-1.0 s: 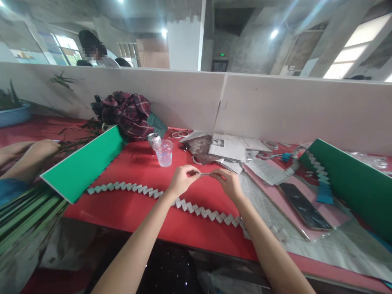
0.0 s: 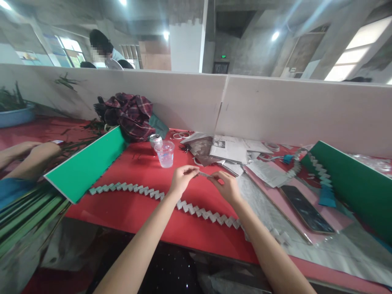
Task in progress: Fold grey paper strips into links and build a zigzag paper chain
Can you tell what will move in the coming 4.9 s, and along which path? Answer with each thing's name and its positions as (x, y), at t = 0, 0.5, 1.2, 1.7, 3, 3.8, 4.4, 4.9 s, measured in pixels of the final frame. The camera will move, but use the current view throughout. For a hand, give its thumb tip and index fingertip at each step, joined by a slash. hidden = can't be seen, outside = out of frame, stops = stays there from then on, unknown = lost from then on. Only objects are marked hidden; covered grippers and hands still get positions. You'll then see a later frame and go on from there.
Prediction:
folded grey paper strip: (205, 175) (202, 175) (201, 178) (206, 185) (204, 190) (204, 189) (204, 181) (203, 183)
left hand: (200, 171)/(199, 169) (198, 172)/(198, 166) (200, 173)/(201, 170) (210, 184)/(211, 186) (212, 184)/(213, 186) (210, 182)/(211, 186) (203, 183)/(203, 190) (204, 185)/(202, 193)
right hand: (209, 178)/(209, 179) (207, 180)/(210, 184) (210, 176)/(208, 180) (212, 174)/(211, 177) (209, 178)/(203, 173) (208, 179)/(204, 171) (210, 179)/(206, 178) (210, 180)/(206, 181)

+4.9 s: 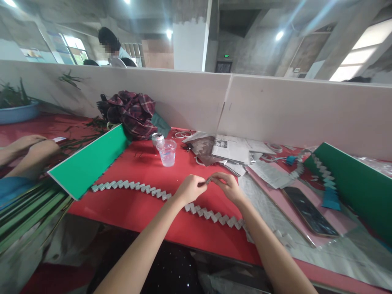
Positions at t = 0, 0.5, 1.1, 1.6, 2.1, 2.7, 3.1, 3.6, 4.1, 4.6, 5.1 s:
folded grey paper strip: (206, 182) (204, 181) (204, 174) (205, 174) (204, 176) (204, 174) (204, 174) (204, 175) stops
left hand: (207, 184)/(204, 192) (205, 171)/(207, 176) (205, 170)/(207, 173) (203, 171)/(202, 171) (207, 177)/(204, 173) (204, 173)/(199, 170) (206, 174)/(202, 170) (205, 174)/(205, 170) (204, 175)/(206, 170) (207, 177)/(208, 166) (206, 178)/(210, 164)
right hand: (213, 179)/(208, 180) (210, 181)/(204, 180) (206, 181)/(206, 183) (210, 178)/(210, 179) (210, 177)/(211, 179) (209, 180)/(208, 183) (210, 179)/(211, 185) (211, 178)/(210, 182) (208, 180)/(210, 186) (203, 187)/(206, 184) (211, 178)/(209, 177)

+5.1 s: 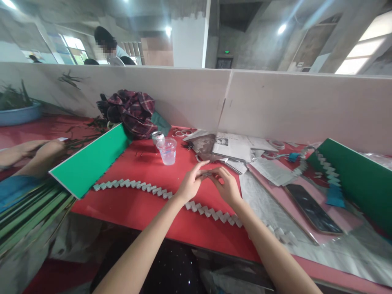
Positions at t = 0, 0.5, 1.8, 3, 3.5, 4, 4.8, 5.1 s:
folded grey paper strip: (207, 174) (207, 173) (293, 194) (203, 163) (202, 166) stops
long grey zigzag paper chain: (189, 206) (189, 206) (183, 202) (165, 185) (168, 188) stops
left hand: (206, 176)/(210, 162) (202, 175)/(208, 174) (232, 217)/(233, 204) (191, 170)/(189, 160) (196, 175)/(195, 160) (198, 175)/(200, 164) stops
right hand: (211, 176)/(209, 175) (212, 176)/(209, 175) (293, 203)/(288, 199) (204, 167)/(206, 169) (205, 170)/(202, 167) (205, 168)/(203, 170) (206, 170)/(208, 174) (206, 170)/(208, 175)

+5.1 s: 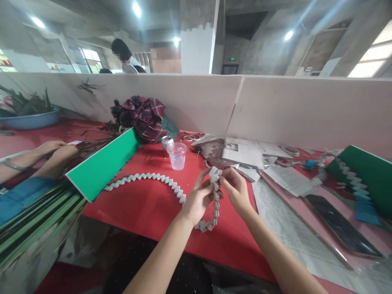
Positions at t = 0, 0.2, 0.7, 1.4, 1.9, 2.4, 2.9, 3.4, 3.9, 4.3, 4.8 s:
folded grey paper strip: (219, 173) (218, 174) (216, 175) (212, 174) (209, 177) stops
left hand: (214, 184)/(213, 168) (213, 183)/(211, 168) (212, 183)/(212, 168) (212, 182)/(214, 173) (210, 179)/(211, 178) (207, 177)/(209, 179) (207, 177)/(208, 176) (207, 178)/(208, 175) (211, 181)/(210, 175) (211, 182)/(211, 176) (212, 183)/(212, 178)
right hand: (221, 177)/(223, 182) (221, 178)/(220, 179) (220, 177)/(216, 178) (219, 176)/(213, 170) (215, 178)/(211, 177) (213, 179)/(213, 180) (212, 181)/(213, 179) (214, 178)/(215, 180) stops

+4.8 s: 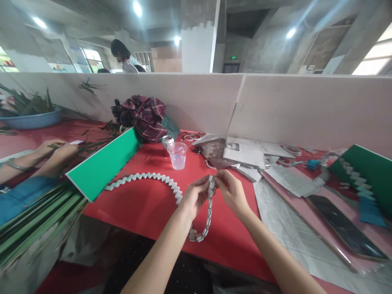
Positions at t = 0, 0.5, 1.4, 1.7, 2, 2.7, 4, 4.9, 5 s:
left hand: (212, 183)/(213, 178) (212, 182)/(212, 175) (208, 180)/(212, 174) (209, 181)/(213, 174) (206, 177)/(207, 171) (207, 179)/(212, 173) (206, 177)/(208, 172) (210, 181)/(211, 174) (209, 181)/(212, 174)

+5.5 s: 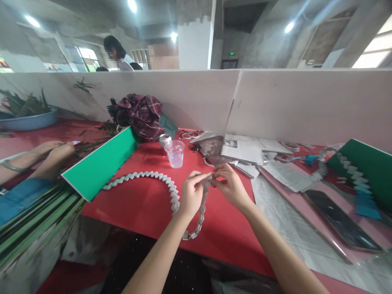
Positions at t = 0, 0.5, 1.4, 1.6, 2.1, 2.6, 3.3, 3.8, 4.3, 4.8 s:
long grey zigzag paper chain: (175, 202) (175, 202) (172, 197) (171, 194) (172, 194) (171, 193) (171, 192) (171, 193) (172, 194) (173, 198)
left hand: (205, 179)/(213, 174) (203, 179)/(211, 171) (203, 174)/(201, 166) (202, 173)/(194, 162) (205, 176)/(197, 163) (206, 178)/(198, 165) (206, 177)/(198, 164) (207, 178)/(199, 165) (209, 178)/(201, 166) (210, 182)/(206, 168)
right hand: (211, 179)/(211, 183) (212, 176)/(212, 179) (213, 176)/(211, 176) (213, 178)/(213, 176) (214, 178)/(209, 171) (215, 178)/(207, 172) (214, 178)/(207, 173) (214, 178)/(208, 173) (215, 178)/(209, 174) (217, 173)/(212, 176)

